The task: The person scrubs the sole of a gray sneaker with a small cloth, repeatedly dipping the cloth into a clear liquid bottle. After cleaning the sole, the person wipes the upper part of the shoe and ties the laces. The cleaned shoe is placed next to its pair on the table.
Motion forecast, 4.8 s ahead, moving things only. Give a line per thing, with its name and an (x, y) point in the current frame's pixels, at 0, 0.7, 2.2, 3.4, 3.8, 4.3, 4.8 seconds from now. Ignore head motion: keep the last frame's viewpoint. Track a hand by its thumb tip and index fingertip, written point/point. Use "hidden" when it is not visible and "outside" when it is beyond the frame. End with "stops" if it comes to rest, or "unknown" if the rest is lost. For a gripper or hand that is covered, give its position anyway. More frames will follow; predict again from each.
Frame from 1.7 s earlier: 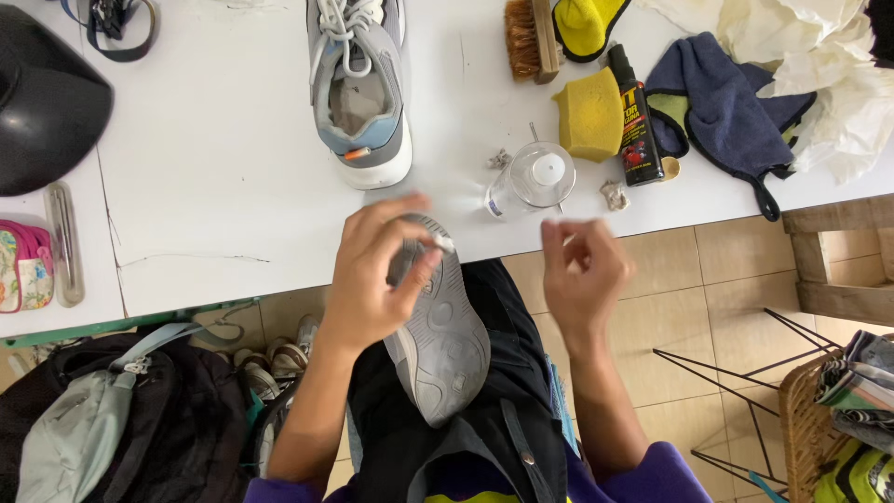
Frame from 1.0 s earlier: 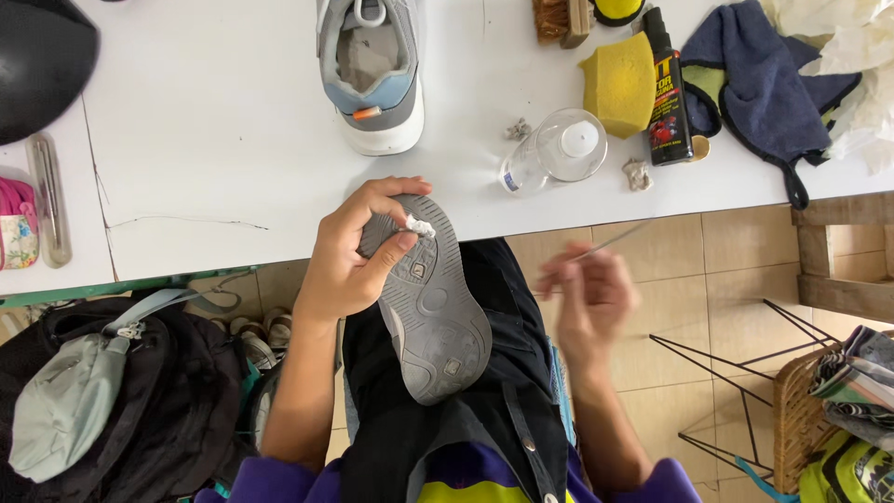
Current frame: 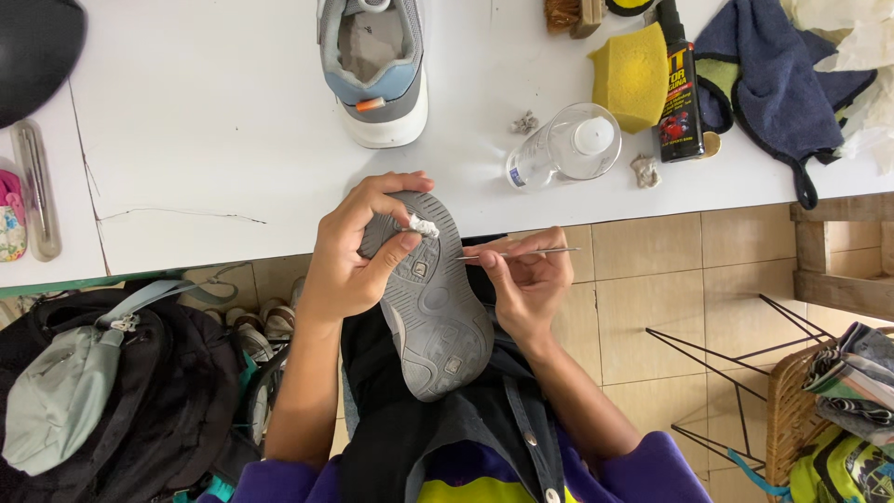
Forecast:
small white cloth wad: (423, 226) (424, 227) (426, 228) (426, 227) (451, 234) (520, 270) (533, 298)
thin metal pick: (520, 254) (532, 241) (526, 269) (519, 272) (568, 251) (554, 196) (554, 196)
left hand: (421, 230)/(409, 231) (419, 231)/(408, 232) (421, 230)/(409, 231) (422, 229)/(411, 230) (446, 237)/(441, 239) (511, 277)/(503, 275) (523, 292)/(527, 297)
right hand: (483, 253)/(512, 253) (530, 234)/(548, 235) (486, 258)/(526, 271) (482, 260)/(519, 275) (540, 244)/(561, 221) (604, 172)/(601, 156) (520, 270)/(526, 288)

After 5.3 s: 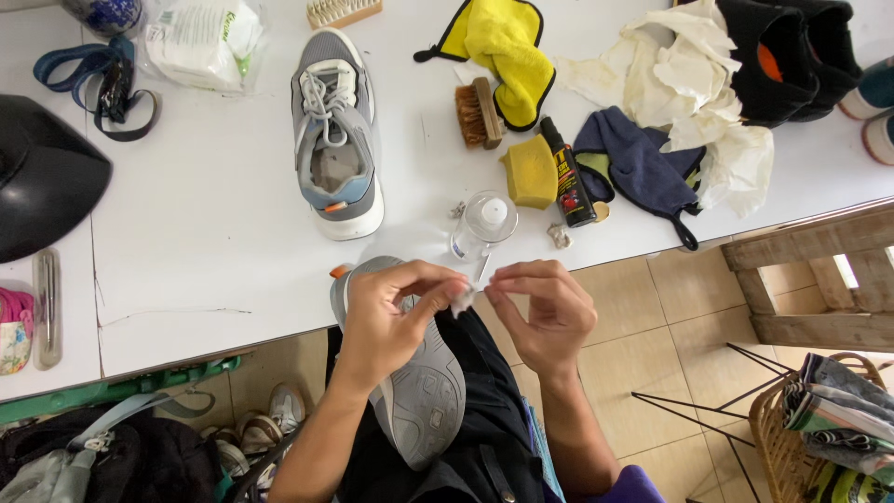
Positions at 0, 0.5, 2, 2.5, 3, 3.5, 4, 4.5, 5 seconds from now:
gray sneaker: (408, 363) (408, 363) (408, 363) (408, 363) (398, 352) (397, 362) (397, 382) (377, 379) (283, 359)
small white cloth wad: (465, 296) (440, 264) (429, 289) (404, 294) (392, 306) (380, 310) (347, 340) (368, 333) (312, 374)
clear plastic bottle: (483, 225) (496, 259) (467, 219) stops
left hand: (468, 284)/(470, 283) (445, 273)/(438, 253) (434, 286)/(430, 284) (411, 299)/(413, 283) (363, 360)/(399, 249) (387, 399)/(393, 272) (410, 404)/(396, 293) (344, 433)/(373, 311) (241, 386)/(206, 320)
right hand: (484, 285)/(496, 281) (466, 268)/(506, 209) (431, 247)/(493, 187) (408, 300)/(414, 285) (402, 310)/(394, 318) (390, 310)/(378, 319) (357, 341)/(345, 349) (379, 337)/(377, 333) (322, 371)/(319, 369)

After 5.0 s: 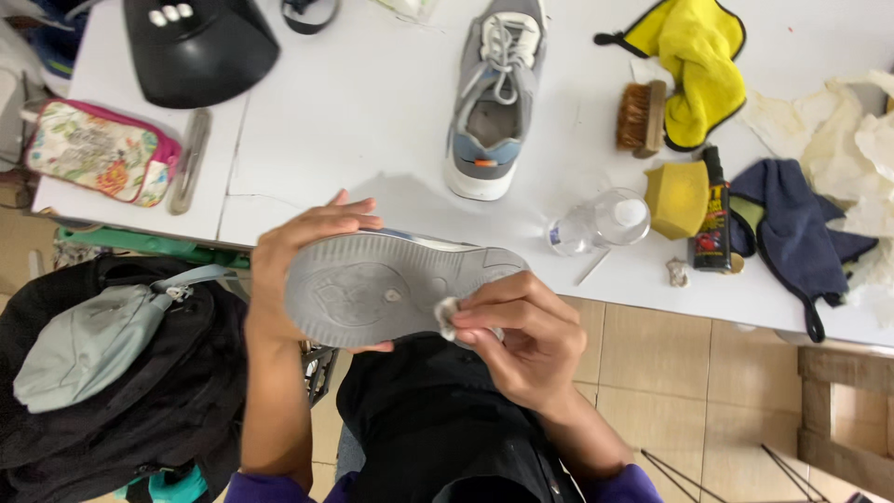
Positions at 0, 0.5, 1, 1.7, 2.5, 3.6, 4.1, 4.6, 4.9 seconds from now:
gray sneaker: (408, 289) (399, 265) (392, 264) (389, 254) (389, 246) (395, 234) stops
small white cloth wad: (446, 316) (340, 328) (307, 312) (338, 336) (350, 297) (375, 268) (385, 207) (393, 201) (403, 245)
left hand: (381, 300)/(365, 226) (392, 314)/(361, 236) (393, 294)/(363, 237) (381, 291)/(350, 222) (379, 299)/(338, 218) (377, 286)/(331, 198) (371, 266)/(329, 195) (364, 266)/(319, 187) (368, 284)/(319, 194)
right hand: (457, 317)/(452, 314) (340, 314)/(340, 331) (304, 310)/(317, 320) (343, 320)/(343, 341) (362, 297)/(358, 311) (381, 264)/(381, 280) (394, 201)/(387, 209) (400, 202)/(393, 209) (413, 240)/(410, 251)

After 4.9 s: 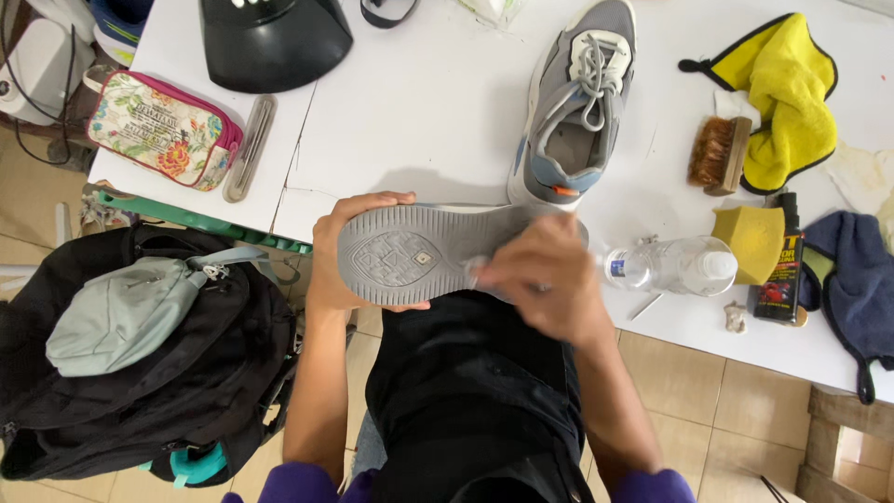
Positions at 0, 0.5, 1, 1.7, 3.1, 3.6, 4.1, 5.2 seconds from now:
small white cloth wad: (475, 270) (479, 216) (473, 220) (464, 269) (505, 209) (524, 233) (504, 212) (499, 312)
left hand: (431, 304)/(393, 206) (436, 307)/(397, 207) (437, 316)/(402, 195) (424, 286)/(391, 190) (426, 279)/(375, 181) (473, 295)/(468, 207) (474, 294)/(467, 204) (490, 244)/(492, 208)
right hand: (485, 265)/(482, 278) (488, 214)/(481, 218) (480, 225)/(479, 209) (471, 267)/(465, 275) (510, 207)/(503, 208) (531, 239)/(522, 242) (508, 213)/(502, 215) (504, 314)/(499, 326)

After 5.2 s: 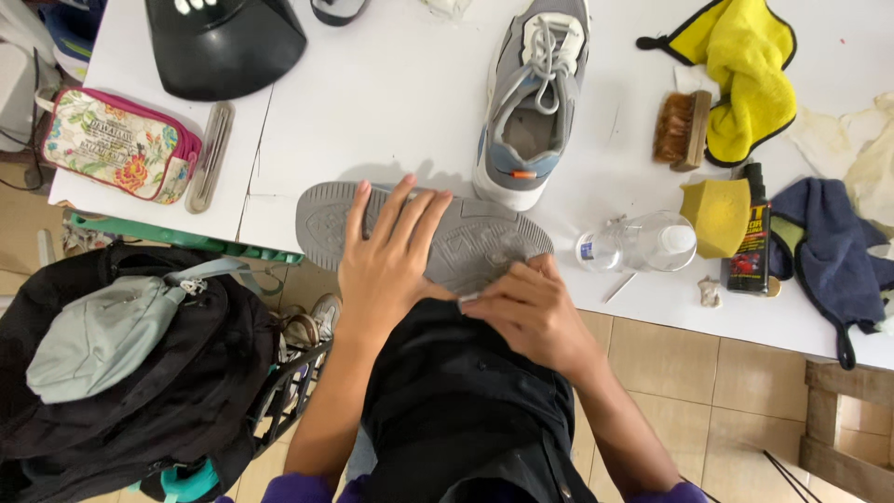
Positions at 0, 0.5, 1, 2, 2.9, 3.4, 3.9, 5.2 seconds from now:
small white cloth wad: (467, 298) (452, 277) (434, 280) (463, 294) (553, 293) (590, 301) (578, 275) (599, 268)
clear plastic bottle: (638, 243) (638, 243) (638, 243) (638, 243) (638, 243) (638, 243) (631, 269) (697, 277)
left hand: (453, 229)/(449, 192) (481, 288)/(444, 192) (472, 273)/(427, 197) (474, 295)/(433, 186) (571, 305)/(567, 287) (598, 317)/(599, 292) (582, 267)/(571, 255) (602, 278)/(604, 252)
right hand: (472, 299)/(467, 311) (454, 279)/(449, 287) (438, 276)/(436, 290) (471, 295)/(464, 309) (567, 288)/(558, 285) (579, 312)/(596, 303) (616, 269)/(671, 232) (671, 282)/(625, 263)

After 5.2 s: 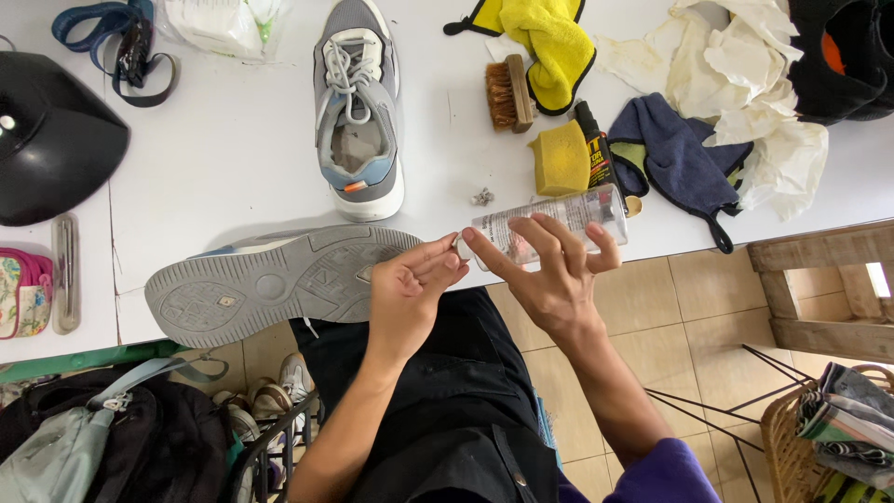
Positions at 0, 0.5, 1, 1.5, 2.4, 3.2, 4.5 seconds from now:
gray sneaker: (285, 285) (285, 285) (285, 285) (279, 287) (263, 282) (269, 283) (279, 283)
small white cloth wad: (460, 251) (452, 286) (388, 310) (310, 242) (280, 235) (333, 219) (339, 330)
clear plastic bottle: (548, 228) (483, 222) (485, 201) stops
left hand: (462, 259)/(461, 235) (462, 285)/(452, 268) (391, 308)/(363, 284) (364, 323)/(289, 243) (341, 306)/(256, 252) (336, 278)/(261, 246) (348, 307)/(268, 254)
right hand: (520, 241)/(473, 240) (452, 239)/(494, 178) (373, 325)/(373, 292) (313, 250)/(307, 239) (293, 238)/(285, 242) (343, 224)/(331, 226) (340, 332)/(347, 342)

